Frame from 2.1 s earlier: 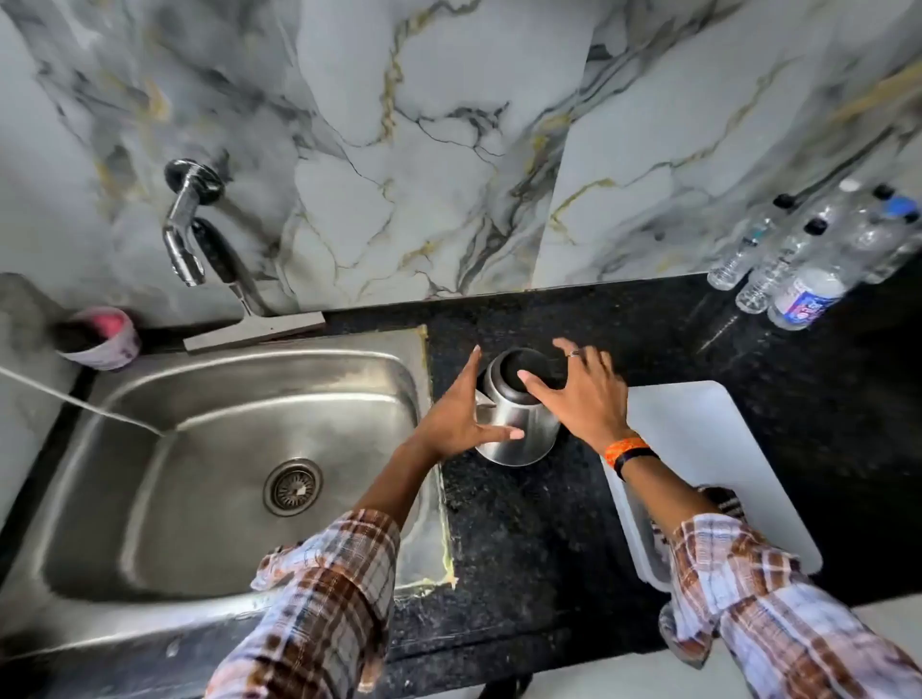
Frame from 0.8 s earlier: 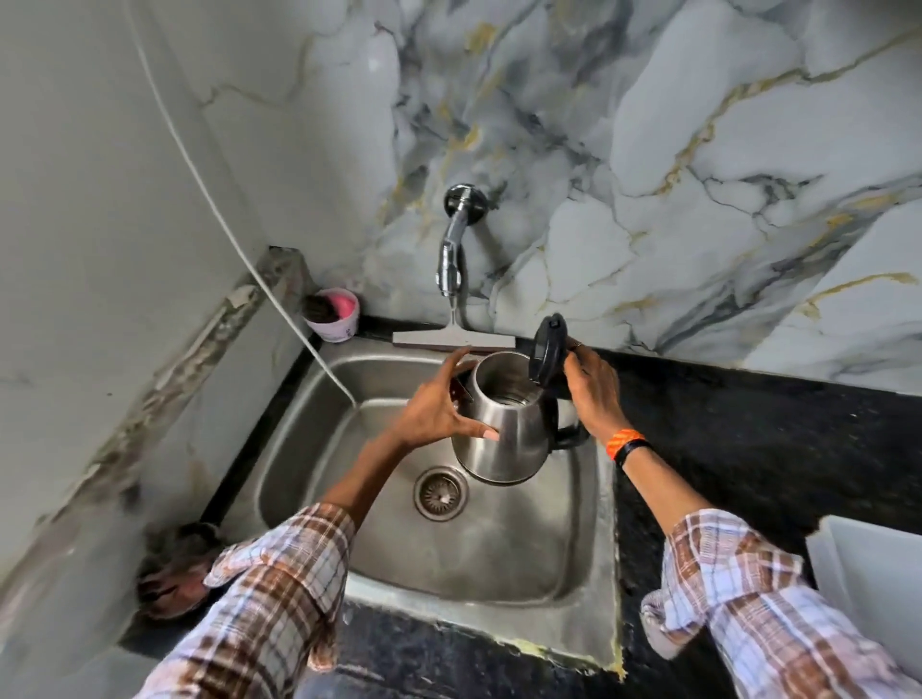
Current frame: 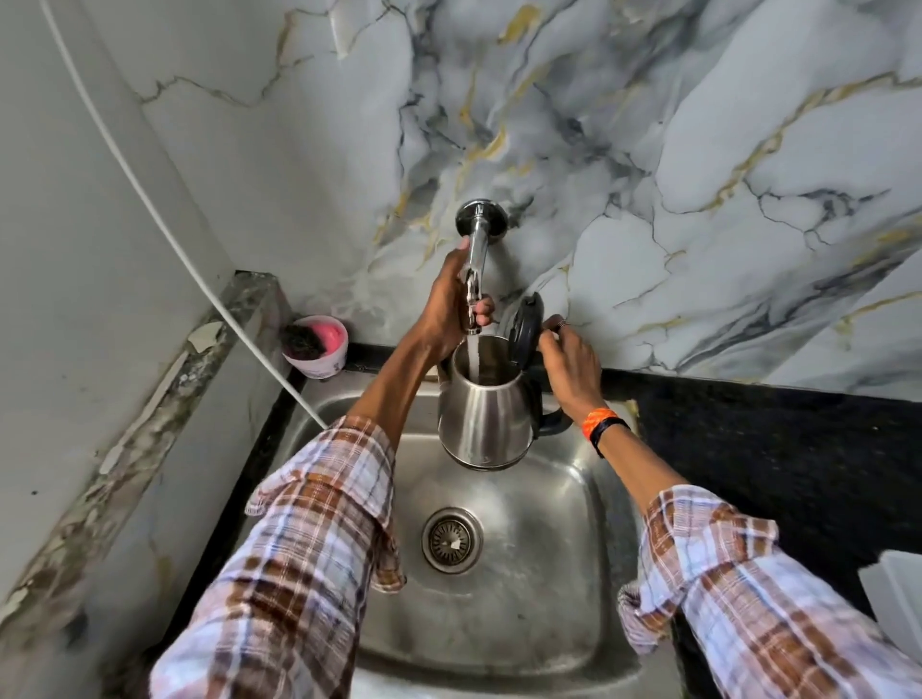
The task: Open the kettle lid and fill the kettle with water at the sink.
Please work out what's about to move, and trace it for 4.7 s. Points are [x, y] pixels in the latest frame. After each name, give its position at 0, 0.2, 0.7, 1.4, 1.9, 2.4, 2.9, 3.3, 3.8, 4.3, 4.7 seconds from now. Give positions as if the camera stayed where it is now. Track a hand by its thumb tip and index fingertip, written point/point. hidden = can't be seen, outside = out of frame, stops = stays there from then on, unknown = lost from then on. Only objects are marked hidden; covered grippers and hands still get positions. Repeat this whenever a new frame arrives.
steel kettle with black lid: [488, 405] [485, 408] [481, 411] [480, 413] [478, 416] [484, 410] [493, 406] [511, 401] [530, 416] [637, 487] [813, 592]
left hand: [468, 244]/[479, 281] [470, 247]/[481, 281] [451, 307]/[466, 325] [447, 313]/[466, 332] [446, 296]/[473, 321] [473, 298]/[486, 318] [471, 308]/[476, 328] [479, 311]/[477, 326] [507, 317]/[466, 323] [592, 409]/[606, 421] [745, 512]/[772, 526]
right hand: [545, 333]/[537, 342] [540, 337]/[535, 345] [535, 342]/[528, 349] [534, 344]/[531, 354] [530, 346]/[531, 357] [536, 341]/[538, 349] [542, 332]/[544, 346] [563, 329]/[561, 344] [590, 341]/[583, 354] [737, 424]/[709, 423] outside/[897, 525]

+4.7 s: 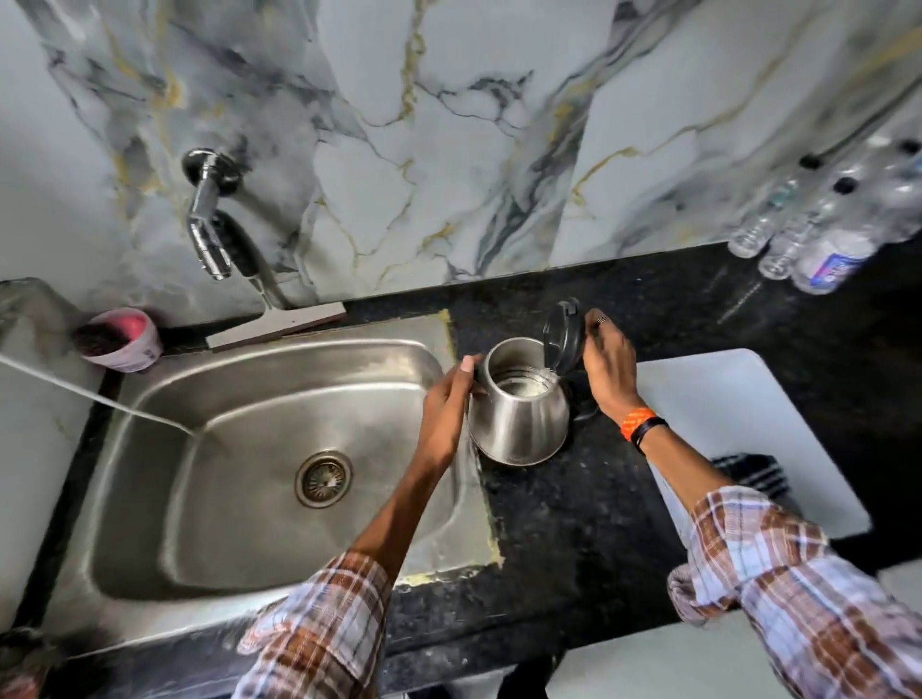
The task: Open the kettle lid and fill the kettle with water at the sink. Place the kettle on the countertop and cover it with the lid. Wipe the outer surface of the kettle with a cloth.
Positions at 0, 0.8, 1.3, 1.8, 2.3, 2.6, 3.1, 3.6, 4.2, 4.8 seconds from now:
steel kettle with black lid: [519, 402] [574, 414] [601, 409] [601, 409] [601, 409] [601, 409] [581, 398] [573, 405] stops
blue and white checked cloth: [749, 483] [749, 483] [749, 483] [744, 492] [744, 470] [620, 468] [569, 432] [553, 439] [524, 441] [524, 448]
left hand: [468, 360]/[495, 365] [531, 370]/[551, 372] [636, 415]/[604, 366] [729, 505]/[716, 453] [714, 486]/[698, 430] [639, 489]/[586, 451] [591, 439]/[527, 426] [581, 436]/[520, 430] [556, 441]/[508, 427] [557, 445]/[509, 437]
right hand: [582, 326]/[577, 336] [573, 371]/[597, 348] [613, 392]/[627, 346] [747, 494]/[757, 457] [733, 461]/[731, 454] [627, 469]/[620, 451] [594, 347]/[581, 340] [565, 373]/[558, 342] [566, 402]/[537, 365] [569, 390]/[539, 365]

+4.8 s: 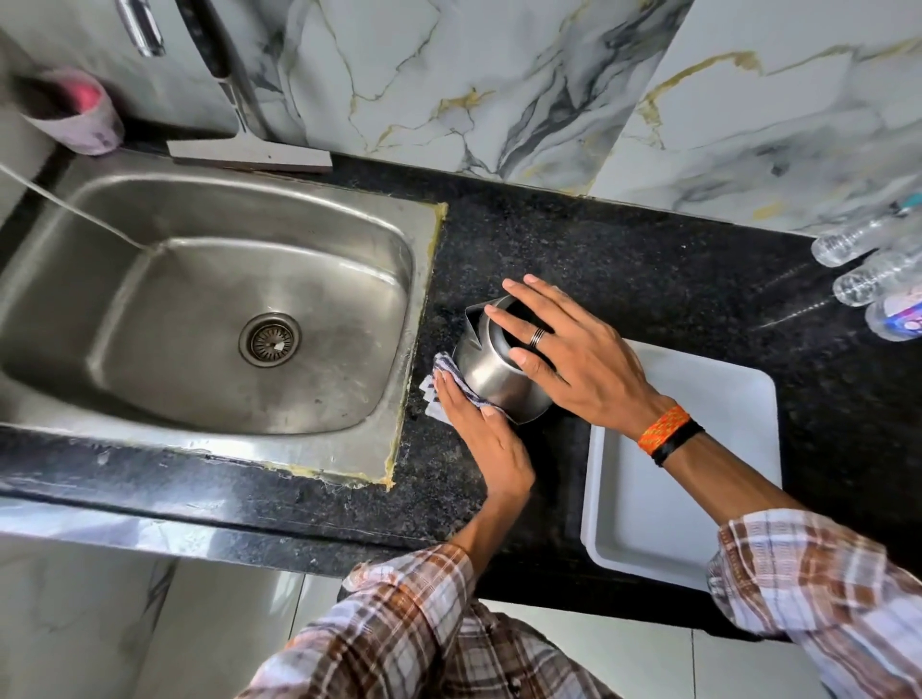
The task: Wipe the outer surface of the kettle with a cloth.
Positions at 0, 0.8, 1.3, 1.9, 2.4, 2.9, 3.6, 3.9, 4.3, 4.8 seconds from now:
steel kettle with black lid: [507, 362] [509, 362] [506, 364] [504, 357] [510, 362] [511, 353] [527, 362] [527, 362] [540, 365] [529, 375]
blue and white checked cloth: [448, 386] [454, 357] [472, 327] [478, 303] [486, 312] [474, 375] [493, 424] [500, 441] [517, 427] [579, 398]
left hand: [483, 397]/[442, 368] [486, 375]/[456, 340] [469, 322]/[490, 310] [518, 297]/[549, 306] [493, 307]/[523, 305] [522, 390]/[470, 353] [516, 425]/[449, 345] [495, 375]/[470, 311] [565, 357]/[589, 318] [562, 350]/[590, 319]
right hand: [514, 344]/[496, 301] [518, 344]/[497, 304] [515, 354]/[496, 313] [516, 354]/[498, 311] [518, 354]/[502, 311] [520, 354]/[501, 311] [549, 391]/[547, 357] [479, 447]/[519, 436] [493, 404]/[547, 402] [555, 391]/[603, 379]

